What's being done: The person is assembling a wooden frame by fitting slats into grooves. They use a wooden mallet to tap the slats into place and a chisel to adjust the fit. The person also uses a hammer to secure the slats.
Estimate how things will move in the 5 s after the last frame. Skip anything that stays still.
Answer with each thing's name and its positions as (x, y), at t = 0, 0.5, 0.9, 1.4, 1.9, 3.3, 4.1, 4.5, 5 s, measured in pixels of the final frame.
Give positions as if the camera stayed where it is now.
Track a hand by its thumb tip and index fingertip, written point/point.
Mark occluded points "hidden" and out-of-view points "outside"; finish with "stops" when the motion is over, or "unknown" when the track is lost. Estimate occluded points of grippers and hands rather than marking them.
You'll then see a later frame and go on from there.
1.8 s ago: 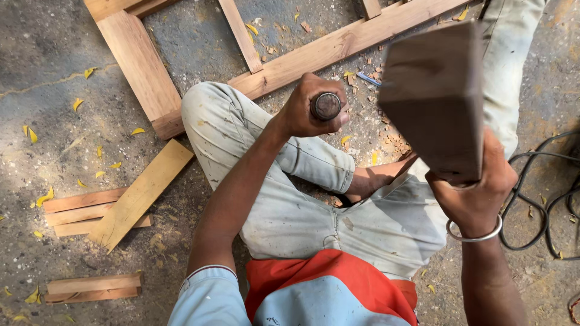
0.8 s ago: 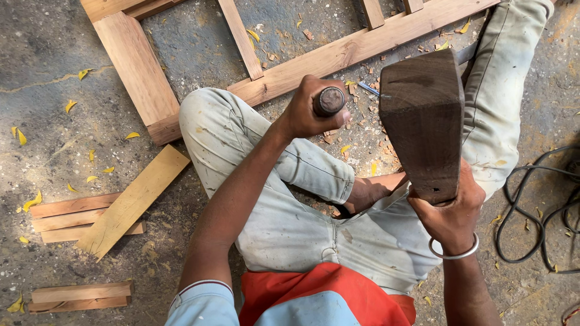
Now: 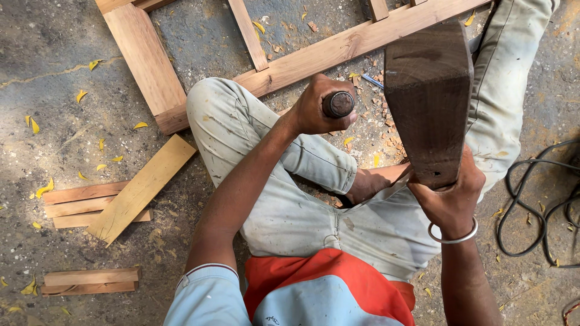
dark wooden block used as a mallet: (429, 101) (450, 86) (564, 93) (528, 83) (484, 92) (563, 93) (473, 102) (466, 89) (489, 70)
chisel with a round dark handle: (337, 105) (338, 102) (337, 101) (327, 101) (333, 100) (314, 105) (328, 103) (321, 104) (305, 104)
left hand: (354, 117)/(343, 111) (354, 115)/(345, 108) (354, 114)/(343, 108) (345, 114)/(337, 107) (351, 114)/(340, 109) (340, 118)/(328, 112) (346, 116)/(333, 111) (343, 118)/(330, 113) (328, 119)/(321, 113)
right hand: (411, 173)/(437, 141) (414, 171)/(440, 148) (436, 145)/(476, 111) (441, 170)/(468, 152) (421, 173)/(440, 154) (471, 151)/(500, 142) (421, 163)/(447, 147) (422, 156)/(459, 120) (466, 128)/(524, 93)

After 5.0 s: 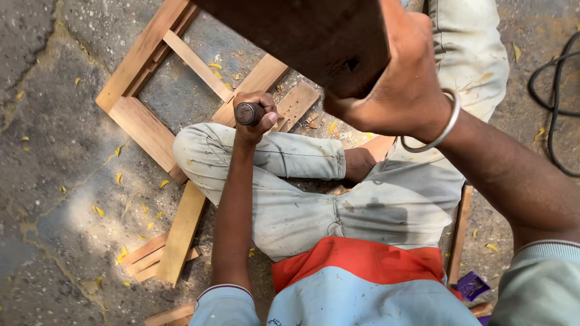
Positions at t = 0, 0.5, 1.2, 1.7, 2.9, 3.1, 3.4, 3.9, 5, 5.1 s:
dark wooden block used as a mallet: (308, 32) (220, 9) (206, 7) (372, 47) (289, 87) (340, 41) (284, 93) (347, 38) (352, 57) (351, 57)
chisel with a round dark handle: (249, 114) (245, 115) (236, 105) (255, 105) (262, 116) (261, 111) (266, 120) (223, 94) (253, 104) (253, 103)
left hand: (275, 117)/(268, 115) (268, 118)/(263, 110) (262, 106)/(260, 100) (278, 107)/(268, 108) (282, 111)/(272, 104) (283, 116)/(275, 116) (286, 114)/(281, 105) (251, 87)/(243, 90) (271, 105)/(263, 106) (271, 105)/(263, 106)
right hand: (330, 86)/(346, 36) (328, 81)/(347, 18) (339, 76)/(350, 14) (356, 102)/(369, 54) (358, 100)/(359, 77) (363, 109)/(378, 75) (352, 111)/(352, 81) (367, 118)/(372, 82) (348, 136)/(358, 111) (347, 137)/(358, 114)

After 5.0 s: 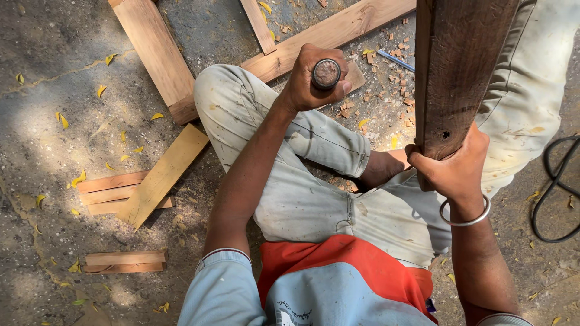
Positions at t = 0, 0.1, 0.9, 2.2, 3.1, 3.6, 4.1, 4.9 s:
dark wooden block used as a mallet: (458, 68) (459, 68) (451, 66) (344, 22) (381, 11) (391, 53) (405, 47) (444, 65)
chisel with a round dark handle: (325, 74) (326, 74) (324, 72) hidden hidden hidden (274, 88) (334, 66)
left hand: (347, 84)/(333, 82) (347, 84)/(334, 81) (346, 84)/(332, 81) (316, 85)/(306, 81) (301, 85)/(291, 81) (302, 85)/(292, 80) (304, 92)/(295, 85) (366, 75)/(349, 76)
right hand: (411, 147)/(434, 127) (412, 149)/(434, 130) (405, 149)/(428, 128) (441, 95)/(481, 57) (461, 73)/(506, 22) (447, 76)/(472, 28) (443, 66)/(464, 33) (441, 120)/(466, 86)

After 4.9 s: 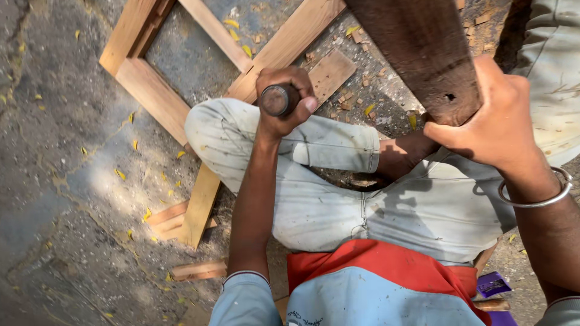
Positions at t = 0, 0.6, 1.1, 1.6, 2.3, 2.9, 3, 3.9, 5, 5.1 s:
dark wooden block used as a mallet: (417, 50) (399, 57) (315, 91) (290, 108) (222, 142) (335, 99) (302, 79) (366, 29) outside outside
chisel with a round dark handle: (278, 101) (280, 110) (274, 107) (265, 108) (261, 113) (257, 117) (257, 117) (252, 92) (265, 110) (257, 113)
left hand: (314, 101)/(302, 101) (309, 115)/(297, 114) (304, 109)/(297, 98) (298, 103)/(290, 87) (297, 100)/(285, 80) (290, 108)/(283, 88) (289, 109)/(284, 89) (280, 90)/(269, 87) (292, 111)/(283, 101) (287, 105)/(277, 90)
right hand: (429, 119)/(451, 71) (400, 134)/(418, 82) (422, 101)/(436, 71) (407, 117)/(423, 82) (393, 117)/(416, 70) (408, 96)/(411, 52) (414, 103)/(420, 52) (398, 109)/(403, 76) (390, 95)/outside (363, 115)/(401, 14)

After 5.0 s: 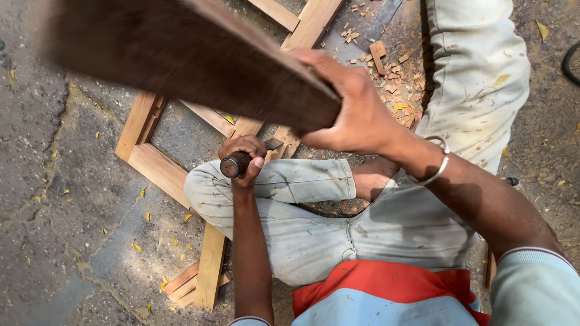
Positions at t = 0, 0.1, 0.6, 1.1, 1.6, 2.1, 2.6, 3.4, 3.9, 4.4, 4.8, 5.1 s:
dark wooden block used as a mallet: (204, 63) (161, 103) (145, 192) (236, 135) (279, 111) (202, 111) (176, 152) (228, 161) (269, 98) (188, 99) (224, 160) (155, 165)
chisel with a round dark handle: (239, 162) (236, 166) (224, 174) (214, 180) (237, 166) hidden hidden hidden (229, 162) (233, 172) (225, 173) (220, 174)
left hand: (261, 159)/(254, 153) (259, 155)/(250, 145) (258, 149)/(241, 137) (240, 156)/(230, 145) (263, 161)/(258, 152) (257, 162)/(248, 137) (256, 161)/(247, 145) (255, 156)/(247, 146) (252, 157)/(246, 146) (257, 161)/(253, 142) stops
right hand: (307, 133)/(297, 66) (281, 151)/(268, 89) (274, 149)/(254, 108) (331, 130)/(320, 96) (354, 126)/(348, 85) (305, 137)/(301, 93) (295, 138)/(292, 84) (305, 128)/(288, 102) (347, 117)/(344, 76) (311, 121)/(309, 73) (298, 137)/(269, 81) (289, 147)/(272, 96)

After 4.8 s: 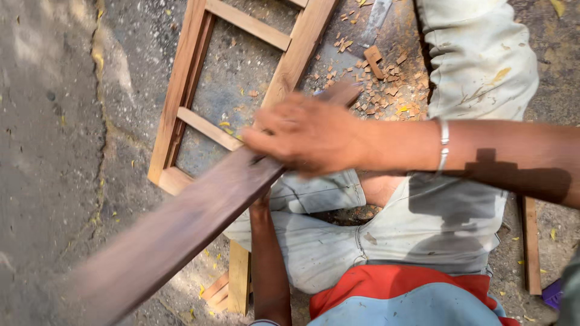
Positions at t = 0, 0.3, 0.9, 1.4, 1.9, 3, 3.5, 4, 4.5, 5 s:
dark wooden block used as a mallet: (204, 206) (143, 221) (233, 151) (162, 181) (156, 227) (210, 144) (228, 157) (222, 190) (179, 189) (189, 216)
chisel with a round dark handle: (237, 193) (232, 194) (222, 198) hidden hidden (251, 187) (252, 185) hidden hidden hidden
left hand: (265, 177)/(260, 159) (267, 175)/(261, 158) (246, 179)/(233, 162) (255, 166)/(242, 150) (255, 162)/(248, 147) (274, 173)/(267, 170) (275, 171)/(267, 167) (271, 169)/(262, 161) (264, 167)/(253, 157) (271, 174)/(258, 161)
right hand: (277, 171)/(234, 133) (268, 182)/(240, 144) (327, 152)/(311, 112) (276, 166)/(263, 129) (275, 177)/(241, 147) (305, 153)/(290, 115) (289, 139)/(271, 115) (287, 156)/(262, 137) (296, 163)/(271, 122) (274, 162)/(238, 129)

